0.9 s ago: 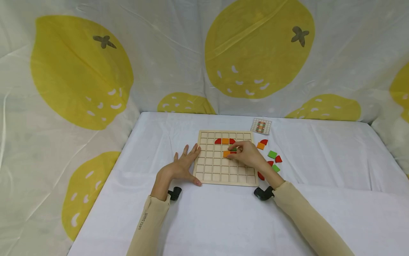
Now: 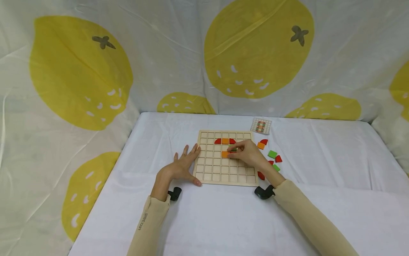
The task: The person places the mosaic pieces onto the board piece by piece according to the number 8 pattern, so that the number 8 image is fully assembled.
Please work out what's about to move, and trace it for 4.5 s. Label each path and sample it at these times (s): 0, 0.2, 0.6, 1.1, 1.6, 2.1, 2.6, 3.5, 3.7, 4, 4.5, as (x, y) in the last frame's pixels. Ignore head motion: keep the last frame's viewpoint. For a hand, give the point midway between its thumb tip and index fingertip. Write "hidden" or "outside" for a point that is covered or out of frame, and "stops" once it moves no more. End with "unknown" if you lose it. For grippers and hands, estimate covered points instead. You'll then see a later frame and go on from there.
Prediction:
right hand: (222, 154) (230, 154) (249, 152) (259, 148) (261, 143) (260, 143) (262, 146) stops

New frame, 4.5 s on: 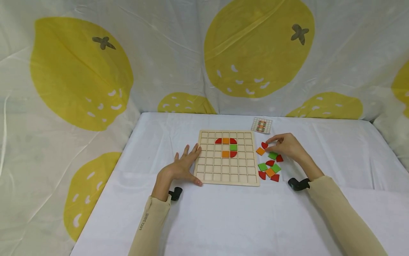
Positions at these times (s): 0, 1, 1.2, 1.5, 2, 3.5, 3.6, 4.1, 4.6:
red quarter-circle tile: (265, 145) (262, 144) (254, 144) (233, 152) (221, 155) stops
right hand: (261, 147) (258, 145) (250, 146) (230, 153) (216, 157) (213, 155) (213, 155) (231, 154) (264, 154)

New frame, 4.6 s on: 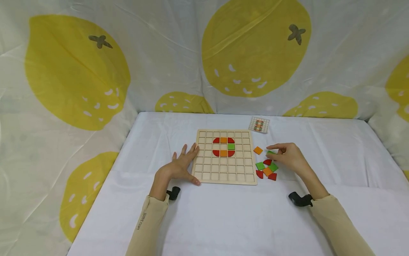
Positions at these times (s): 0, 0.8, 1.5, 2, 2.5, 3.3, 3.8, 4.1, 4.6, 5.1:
green square tile: (270, 154) (268, 154) (267, 153) (266, 151) (239, 148) (219, 146) stops
right hand: (261, 154) (264, 156) (265, 156) (263, 152) (235, 149) (214, 147) (215, 146) (214, 147) stops

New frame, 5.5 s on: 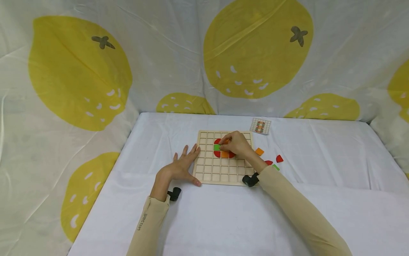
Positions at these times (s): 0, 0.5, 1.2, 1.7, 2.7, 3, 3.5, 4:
right hand: (213, 147) (223, 146) (267, 155) (273, 158) (276, 160) (274, 160) (270, 161) (270, 160)

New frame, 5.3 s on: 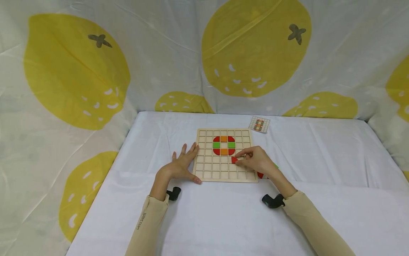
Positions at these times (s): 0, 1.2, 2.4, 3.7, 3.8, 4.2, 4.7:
orange square tile: (258, 150) (258, 150) (259, 150) (235, 156) (232, 157) (227, 158) (225, 157)
right hand: (230, 161) (249, 156) (255, 152) (232, 157) (228, 158) (224, 159) (221, 159)

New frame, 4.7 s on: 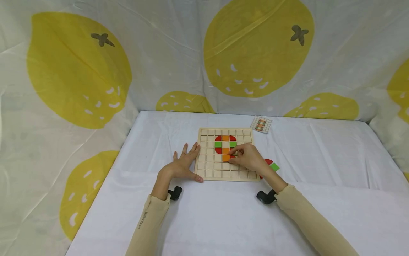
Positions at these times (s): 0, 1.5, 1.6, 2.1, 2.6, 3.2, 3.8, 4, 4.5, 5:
red quarter-circle tile: (269, 161) (268, 162) (268, 162) (267, 158) (266, 157) (229, 156) (219, 158) stops
right hand: (223, 159) (263, 163) (263, 163) (263, 160) (263, 159) (225, 158) (215, 159) (216, 158) (215, 158) (240, 157)

